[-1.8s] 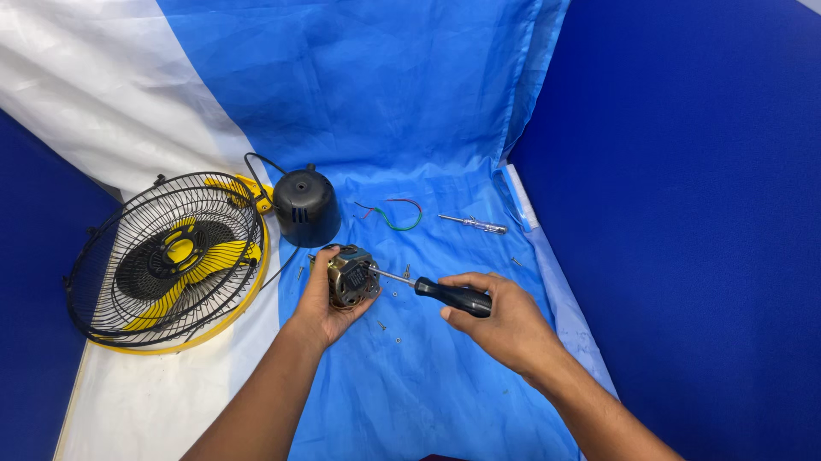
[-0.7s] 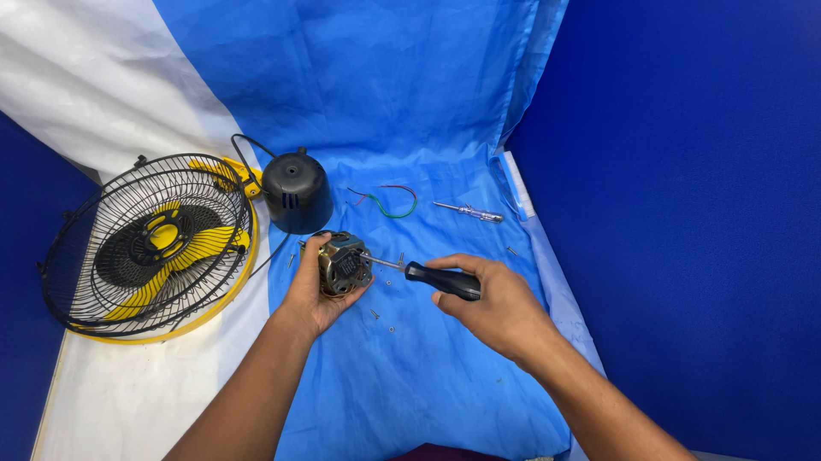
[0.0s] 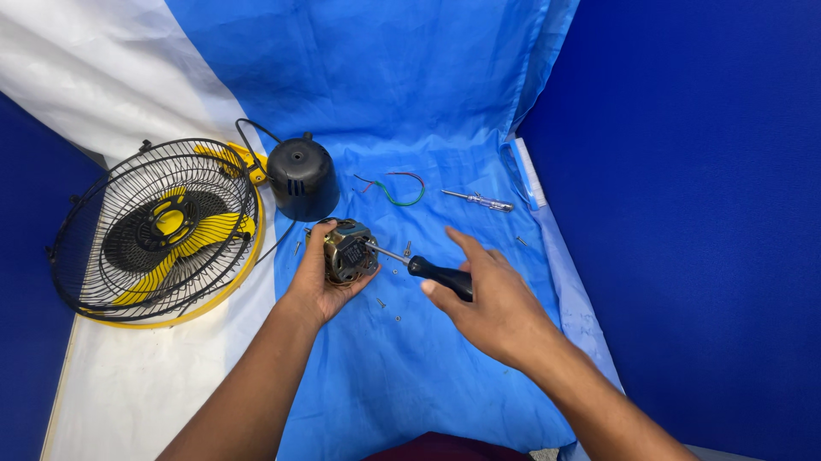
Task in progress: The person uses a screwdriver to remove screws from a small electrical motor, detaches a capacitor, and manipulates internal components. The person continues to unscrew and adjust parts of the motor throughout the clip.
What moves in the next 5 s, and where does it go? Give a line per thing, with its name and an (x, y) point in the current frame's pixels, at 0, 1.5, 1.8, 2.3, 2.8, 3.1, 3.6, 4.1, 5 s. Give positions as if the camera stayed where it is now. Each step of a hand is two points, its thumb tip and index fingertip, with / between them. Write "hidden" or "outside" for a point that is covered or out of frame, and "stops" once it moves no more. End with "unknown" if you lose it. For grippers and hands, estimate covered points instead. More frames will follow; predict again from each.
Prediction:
black-handled screwdriver: (422, 268) (425, 270) (418, 279) (418, 275) (421, 269) (420, 273) (414, 274) (418, 272) (442, 288)
left hand: (331, 219)/(353, 232) (330, 218)/(351, 229) (330, 219)/(351, 230) (328, 219)/(349, 228) (329, 218)/(352, 229) (329, 218)/(353, 230) (328, 220)/(351, 230) (328, 220)/(349, 231) (317, 216)/(342, 220)
right hand: (427, 285)/(452, 235) (435, 294)/(442, 269) (435, 281)/(443, 319) (436, 279)/(447, 308) (420, 299)/(435, 258) (438, 288)/(441, 296) (428, 272)/(441, 318) (432, 268)/(438, 300) (458, 316)/(460, 308)

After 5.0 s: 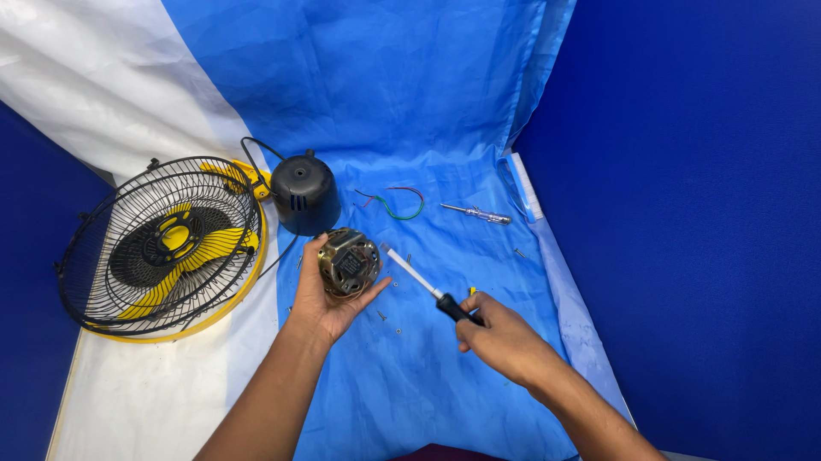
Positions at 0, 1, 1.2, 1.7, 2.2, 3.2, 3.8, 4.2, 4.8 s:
metal fan motor: (348, 262) (373, 252) (373, 249) (371, 252) (378, 253) (378, 248) (356, 209) (348, 180) (354, 184)
black-handled screwdriver: (445, 303) (442, 245) (442, 244) (448, 248) (459, 236) (437, 243) (437, 198) (426, 180) (437, 168)
black capacitor with wires: (349, 265) (398, 272) (395, 273) (389, 276) (401, 277) (389, 274) (392, 229) (400, 204) (425, 199)
left hand: (323, 235)/(347, 238) (358, 238)/(370, 227) (353, 237)/(367, 228) (348, 234)/(378, 230) (366, 238)/(380, 231) (340, 231)/(382, 227) (343, 202)/(335, 182) (338, 172)/(324, 159) (353, 175)/(320, 163)
right hand: (461, 331)/(462, 323) (414, 256)/(412, 271) (413, 259)/(415, 275) (424, 243)/(420, 272) (416, 253)/(429, 256) (409, 248)/(421, 271) (405, 227)/(410, 225) (377, 216)/(405, 210) (410, 208)/(419, 205)

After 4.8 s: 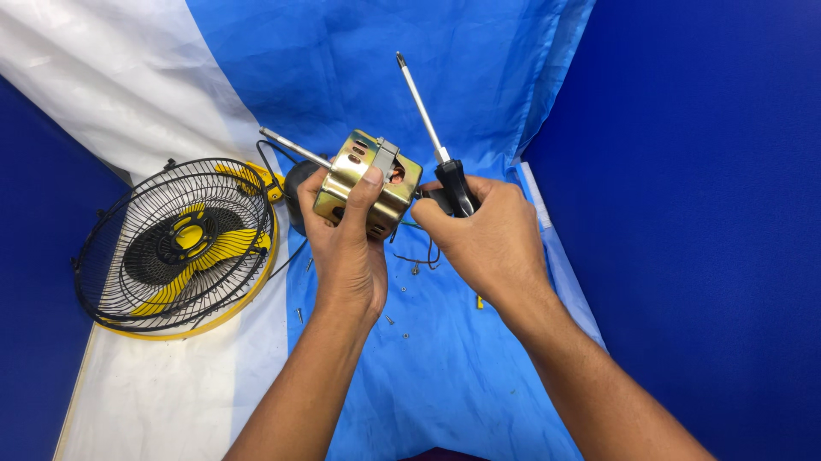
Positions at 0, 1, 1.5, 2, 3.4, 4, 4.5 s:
metal fan motor: (368, 184) (369, 181) (387, 239) (388, 246) (391, 303) (399, 296) (378, 281)
black-handled screwdriver: (449, 172) (455, 169) (445, 229) (442, 233) (417, 279) (421, 259) (428, 274)
black capacitor with wires: (436, 201) (436, 215) (428, 259) (432, 264) hidden hidden (410, 292)
left hand: (369, 175)/(337, 164) (375, 157)/(343, 157) (385, 203)/(380, 209) (387, 214)/(385, 216) (387, 264)/(394, 278) (383, 250)/(416, 280) (389, 250)/(365, 267)
right hand: (422, 208)/(429, 206) (438, 186)/(425, 219) (432, 233)/(423, 255) (436, 237)/(429, 266) (402, 302)/(424, 324) (405, 276)/(422, 303) (410, 280)/(421, 308)

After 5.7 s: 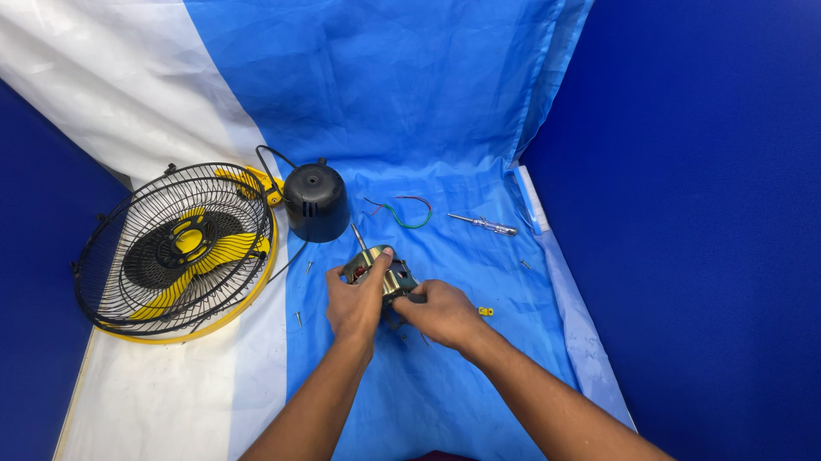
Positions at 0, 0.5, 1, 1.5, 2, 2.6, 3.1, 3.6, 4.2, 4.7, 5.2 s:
metal fan motor: (380, 278) (395, 285) (392, 302) (395, 304) (392, 299) (396, 296) (398, 295) (400, 292) stops
left hand: (390, 256)/(350, 271) (405, 316)/(404, 244) (413, 352)/(410, 280) (410, 334)/(414, 284) (409, 325)/(414, 276) (407, 312)/(414, 277) (407, 319)/(416, 272) (414, 305)/(420, 270) (409, 319)/(418, 269) (414, 310)/(419, 264) (423, 337)/(421, 260)
right hand: (398, 305)/(411, 315) (416, 284)/(428, 298) (410, 305)/(417, 304) (421, 309)/(430, 312) (406, 308)/(426, 315) (409, 300)/(429, 317) (420, 289)/(418, 323) (416, 307)/(434, 310) (423, 289)/(419, 325) (420, 305)/(429, 287) (427, 309)/(423, 286)

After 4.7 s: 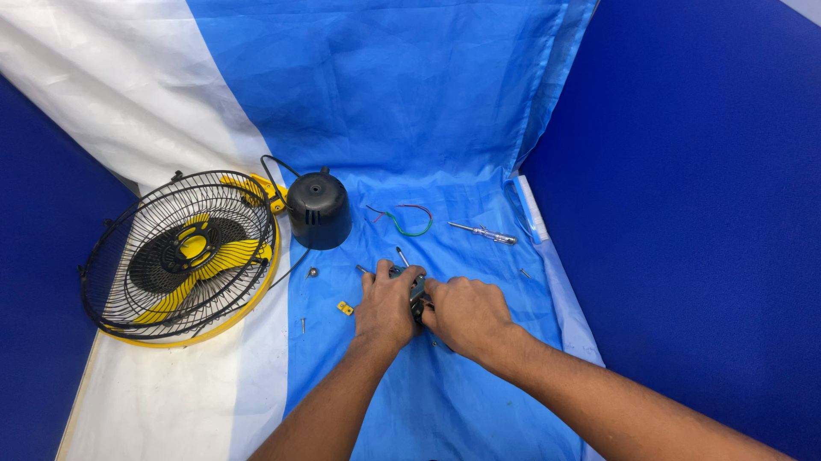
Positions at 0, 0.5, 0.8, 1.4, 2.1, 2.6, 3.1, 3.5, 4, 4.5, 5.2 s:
metal fan motor: (405, 296) (408, 295) (408, 294) (406, 298) (376, 267) (444, 244) (439, 263) (445, 250) (452, 242) stops
black capacitor with wires: hidden (435, 299) (442, 298) (447, 287) (379, 232) (432, 185) (427, 203) (407, 194) (355, 213) (398, 190) (392, 187)
left hand: (419, 317)/(424, 272) (428, 344)/(427, 268) (424, 334)/(414, 267) (425, 344)/(410, 270) (407, 282)/(363, 268) (417, 257)/(398, 224) (416, 198)/(434, 179) (406, 175)/(388, 183) (409, 203)/(420, 158) (422, 186)/(430, 170) (409, 200)/(416, 178)
right hand: (425, 312)/(435, 294) (432, 316)/(429, 292) (446, 285)/(451, 286) (434, 297)/(438, 274) (421, 273)/(437, 240) (439, 240)/(444, 207) (435, 273)/(432, 231) (428, 266)/(442, 206) (442, 257)/(449, 197) (450, 255)/(449, 197) (447, 236)/(441, 204)

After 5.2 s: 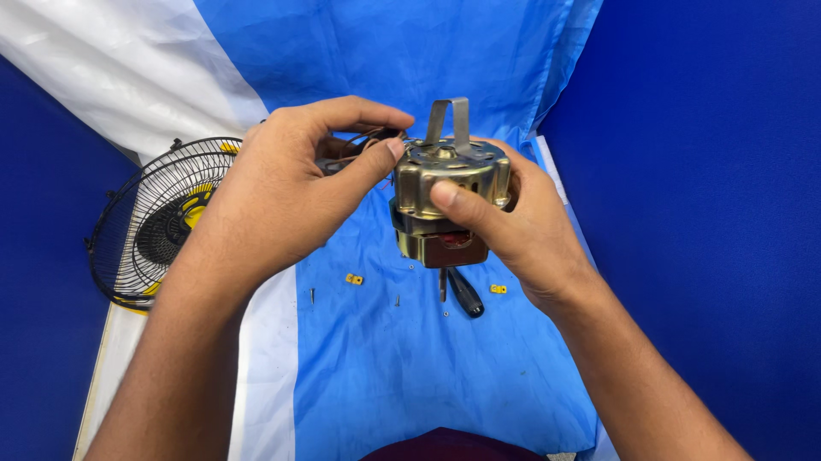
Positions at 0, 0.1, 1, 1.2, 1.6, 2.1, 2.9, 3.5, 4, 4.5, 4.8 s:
metal fan motor: (449, 199) (446, 194) (442, 186) (438, 199) (445, 222) (446, 258) (428, 261) (397, 244) (399, 229) (394, 229) (414, 232)
black-handled screwdriver: (455, 278) (455, 278) (455, 278) (455, 278) (455, 278) (455, 278) (455, 278) (455, 278) (440, 259) (481, 207) (478, 151)
black capacitor with wires: (380, 137) (373, 146) hidden hidden hidden hidden (391, 228) (386, 215) (370, 206) (363, 212) (392, 215)
left hand: (398, 151)/(408, 128) (387, 161)/(392, 136) (390, 175)/(376, 163) (385, 188)/(367, 182) (404, 217)/(402, 201) (411, 263)/(400, 255) (421, 292)/(400, 230) (419, 272)/(388, 202) (424, 248)/(387, 200) (420, 242)/(376, 199) (439, 254)/(411, 206)
right hand: (441, 191)/(440, 161) (423, 207)/(446, 143) (400, 228)/(450, 148) (400, 244)/(446, 166) (409, 261)/(455, 197) (418, 300)/(448, 226) (419, 267)/(432, 232) (420, 278)/(420, 209) (445, 278)/(454, 258) (480, 223)/(488, 210) (502, 178)/(521, 137)

